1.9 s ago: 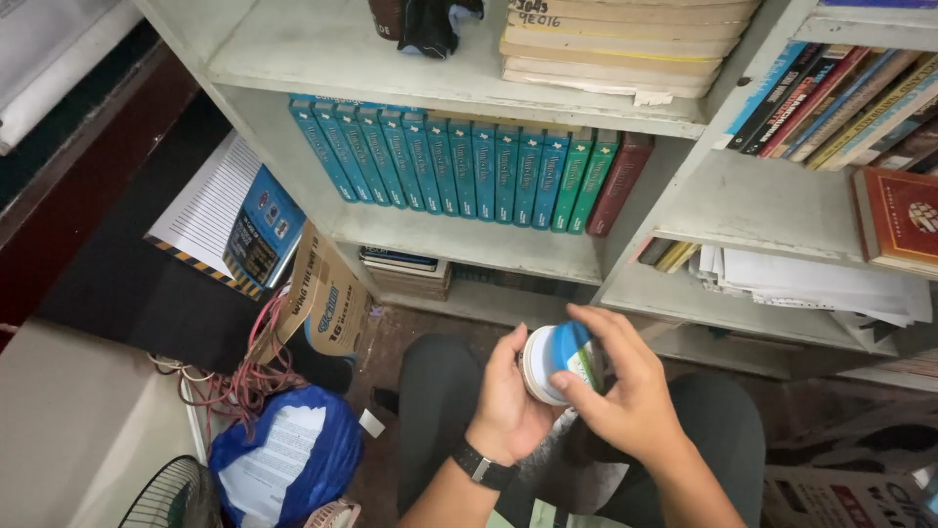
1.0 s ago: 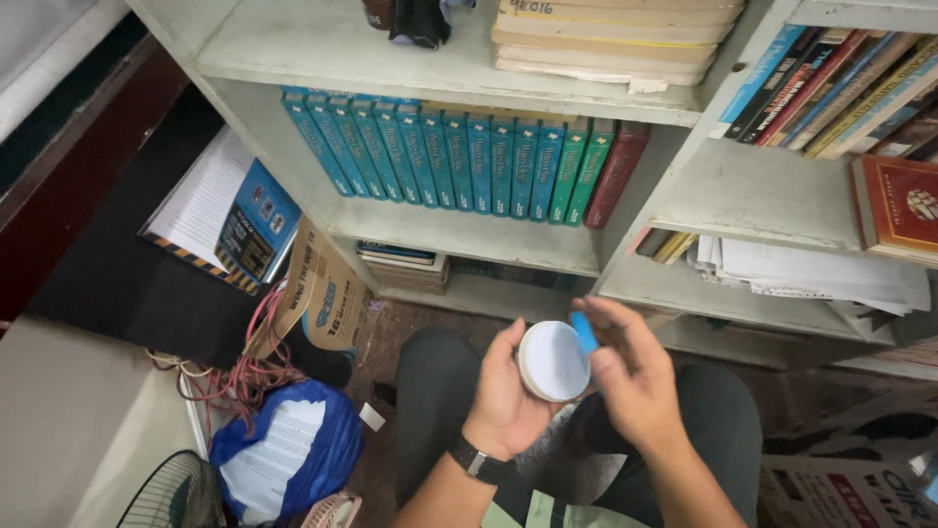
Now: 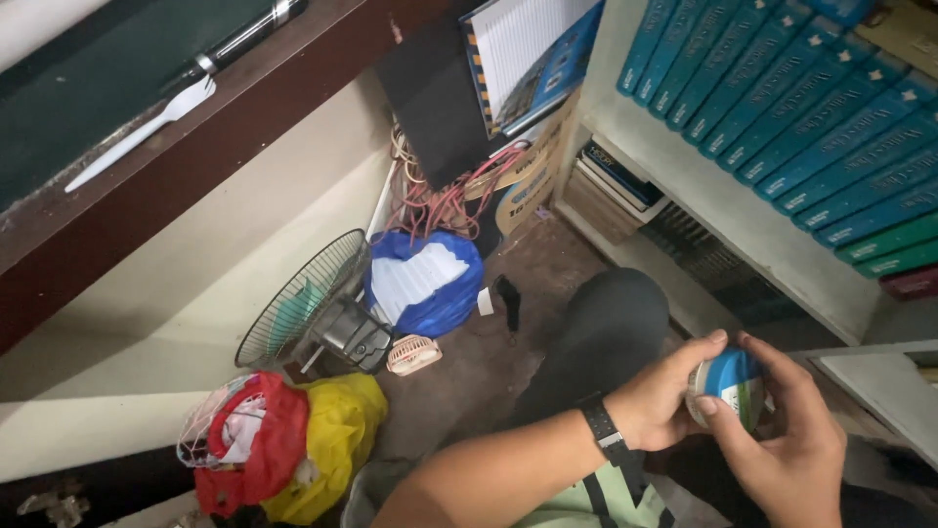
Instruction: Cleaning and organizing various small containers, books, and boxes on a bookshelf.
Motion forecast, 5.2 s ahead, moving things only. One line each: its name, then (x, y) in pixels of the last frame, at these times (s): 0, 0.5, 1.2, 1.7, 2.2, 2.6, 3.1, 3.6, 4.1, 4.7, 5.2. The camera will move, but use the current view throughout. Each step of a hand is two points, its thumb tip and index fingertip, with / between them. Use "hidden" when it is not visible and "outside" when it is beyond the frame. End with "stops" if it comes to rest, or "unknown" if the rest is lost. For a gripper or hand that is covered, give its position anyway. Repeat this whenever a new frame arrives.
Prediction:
small white jar: (701, 393) (689, 385) (700, 396) (703, 389) (678, 358) (665, 347) (623, 314) (700, 312) (739, 344) (668, 320) (632, 285)
blue screw lid: (731, 389) (716, 385) (744, 395) (832, 403) (836, 346) outside outside outside stops
white inner lid disc: hidden hidden (714, 396) (708, 385) (683, 353) (669, 345) (627, 312) (724, 317) (794, 365) outside outside
left hand: (724, 333)/(734, 360) (712, 326)/(717, 351) (724, 337)/(730, 371) (698, 327)/(764, 366) (672, 299)/(746, 343) (655, 297)/(719, 338) (604, 267)/(667, 289) (694, 266)/(722, 275) (734, 288)/(762, 311) (652, 265)/(709, 296) (608, 236)/(665, 259)
right hand: (711, 400)/(751, 341) (676, 396)/(727, 339) (731, 414)/(772, 356) outside/(873, 355) outside/(897, 304) outside outside (683, 347)/(738, 280) (773, 396)/(803, 327) outside (931, 43)/outside

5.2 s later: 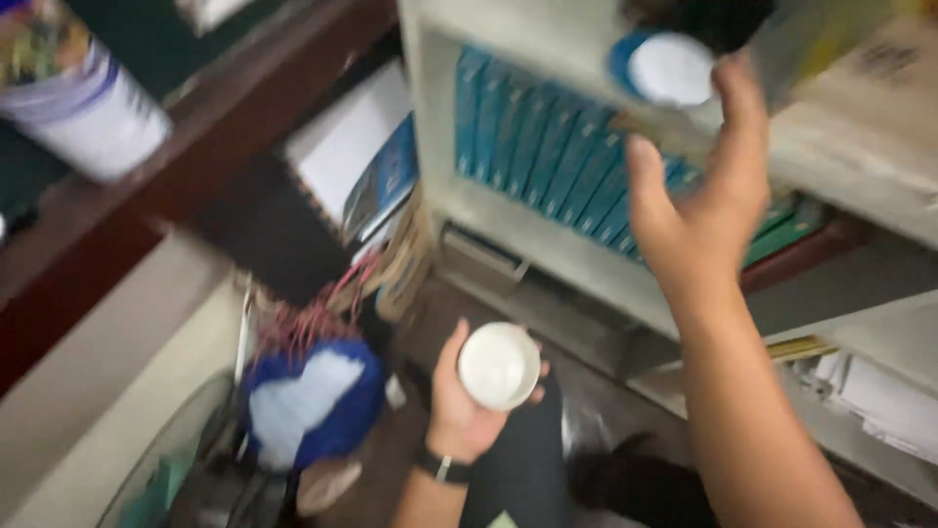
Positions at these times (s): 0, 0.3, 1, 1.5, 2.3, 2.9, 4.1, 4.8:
small white jar: (498, 365) (508, 363) (483, 335) (503, 310) (483, 305) (530, 306) (633, 434) (646, 499)
black cloth: (419, 381) (419, 381) (419, 381) (412, 377) (443, 403) (426, 424) (636, 358) (696, 431)
left hand: (464, 324)/(520, 332) (470, 322)/(514, 323) (419, 411)/(426, 413) (428, 404)/(431, 405) (425, 422)/(428, 419) (423, 434)/(412, 441) (637, 395)/(642, 399) (668, 477)/(655, 483)
right hand: (635, 143)/(705, 90) (524, 426)/(555, 312) (472, 362)/(492, 301) (495, 329)/(517, 287) (472, 312)/(489, 288) (509, 315)/(540, 287) (731, 444)/(716, 403) (662, 426)/(672, 421)

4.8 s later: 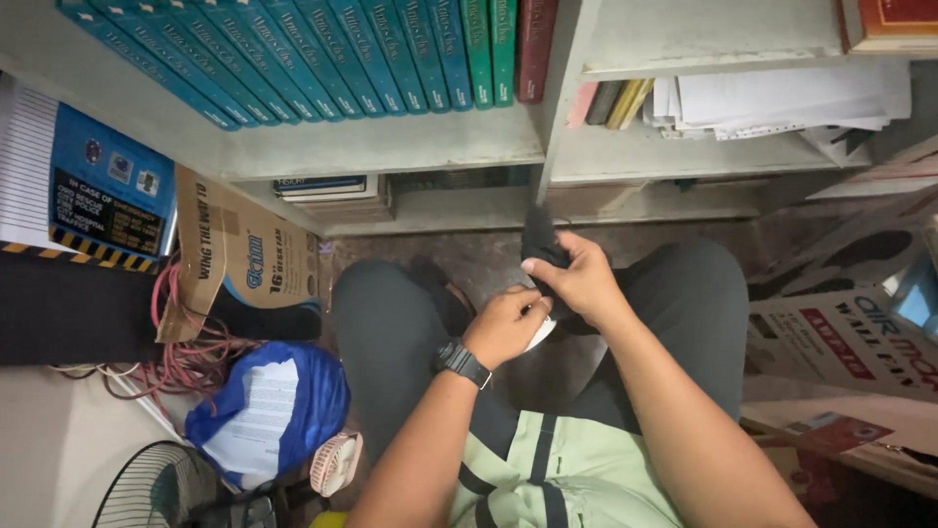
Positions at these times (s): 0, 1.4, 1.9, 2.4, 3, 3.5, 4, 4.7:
small white jar: (538, 331) (506, 301) (499, 289) (507, 288) (505, 299) (501, 307) (499, 309) (493, 300)
black cloth: (542, 249) (572, 246) (501, 272) (513, 278) (508, 288) (507, 303) (505, 310) (500, 317)
left hand: (545, 302)/(544, 313) (482, 255)/(519, 270) (481, 252)/(514, 265) (492, 253)/(517, 275) (499, 260)/(517, 287) (498, 268)/(515, 298) (494, 268)/(511, 297) (483, 267)/(492, 275)
right hand: (527, 261)/(536, 250) (583, 237)/(587, 232) (511, 295)/(495, 283) (542, 332)/(520, 293) (530, 313)/(515, 304) (543, 332)/(521, 317) (534, 339)/(514, 325) (495, 341)/(491, 328)

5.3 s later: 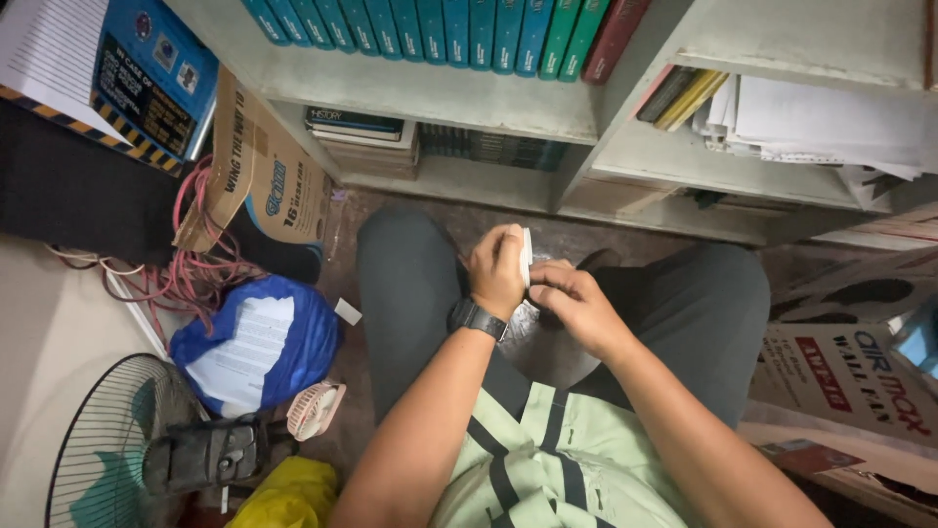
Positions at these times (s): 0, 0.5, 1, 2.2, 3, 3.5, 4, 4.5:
black cloth: (532, 290) (539, 283) (540, 271) (518, 276) (545, 259) (533, 267) (523, 272) (515, 276)
left hand: (517, 230)/(525, 237) (509, 233)/(528, 224) (507, 213)/(558, 237) (499, 232)/(521, 231) (524, 223)/(553, 234) (535, 235)/(543, 247) (512, 233)/(522, 233) (495, 225)/(512, 217)
right hand: (530, 291)/(518, 283) (527, 297)/(522, 276) (550, 298)/(555, 290) (523, 310)/(510, 283) (554, 282)/(562, 278) (550, 284)/(547, 275) (538, 305)/(520, 275) (516, 295)/(501, 274)

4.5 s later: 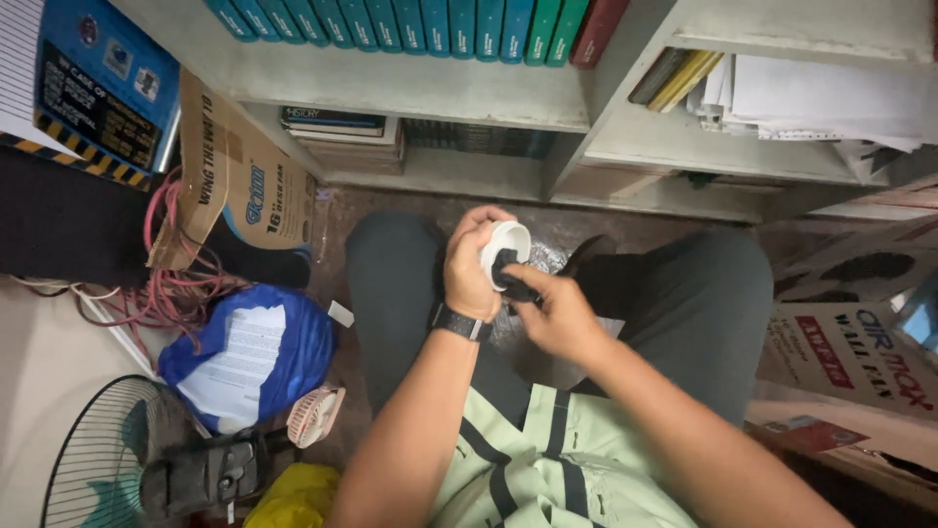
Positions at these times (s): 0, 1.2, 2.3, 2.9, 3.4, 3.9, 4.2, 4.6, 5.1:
small white jar: (506, 254) (526, 258) (513, 260) (519, 236) (532, 266) (523, 268) (523, 262) (537, 253) (537, 271)
black cloth: (511, 276) (529, 269) (516, 284) (532, 266) (552, 265) (528, 281) (523, 286) (541, 277) (544, 294)
left hand: (488, 225)/(506, 215) (519, 224)/(538, 217) (507, 228)/(521, 222) (494, 218)/(529, 189) (535, 226)/(553, 230) (520, 231)/(534, 227) (518, 234)/(535, 227) (527, 228)/(555, 203) (538, 226)/(563, 238)
right hand: (514, 295)/(497, 274) (548, 285)/(531, 260) (519, 299)/(507, 270) (545, 280)/(529, 256) (569, 278)/(560, 268) (541, 307)/(525, 271) (526, 308)/(511, 271) (534, 284)/(523, 284) (554, 304)/(541, 299)

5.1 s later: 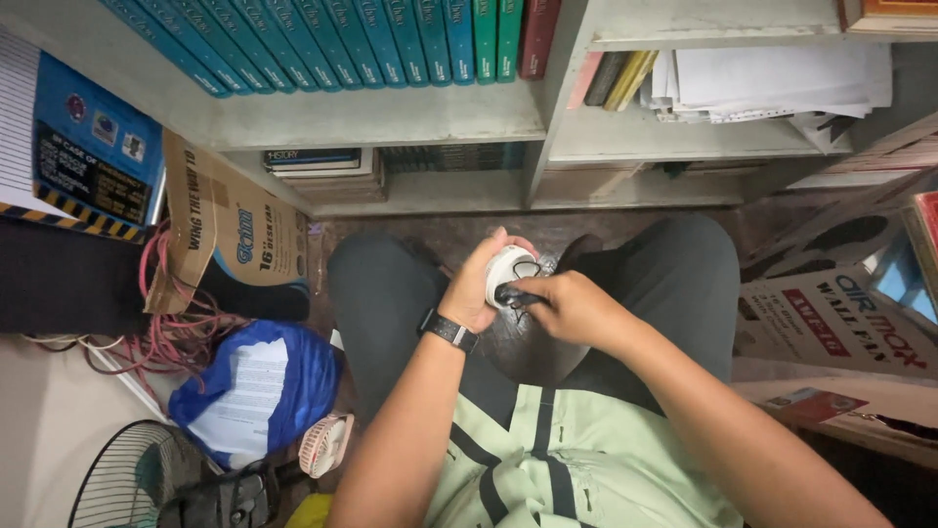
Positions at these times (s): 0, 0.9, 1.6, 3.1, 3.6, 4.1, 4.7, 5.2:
small white jar: (509, 276) (499, 259) (484, 268) (506, 327) (507, 316) (515, 330) (533, 352) (530, 328)
black cloth: (514, 296) (501, 283) (570, 251) (581, 298) (570, 274) (577, 295) (585, 303) (576, 287)
left hand: (503, 233)/(529, 241) (481, 240)/(505, 224) (466, 246)/(490, 227) (502, 304)/(545, 294) (494, 274)/(547, 263) (506, 290)/(553, 284) (563, 348)/(583, 319) (537, 296)/(566, 292)
right hand: (524, 304)/(513, 301) (509, 287)/(516, 324) (589, 247)/(565, 247) (618, 284)/(610, 241) (592, 286)/(597, 259) (584, 281)/(581, 263) (591, 269)/(589, 290) (580, 265)/(563, 258)

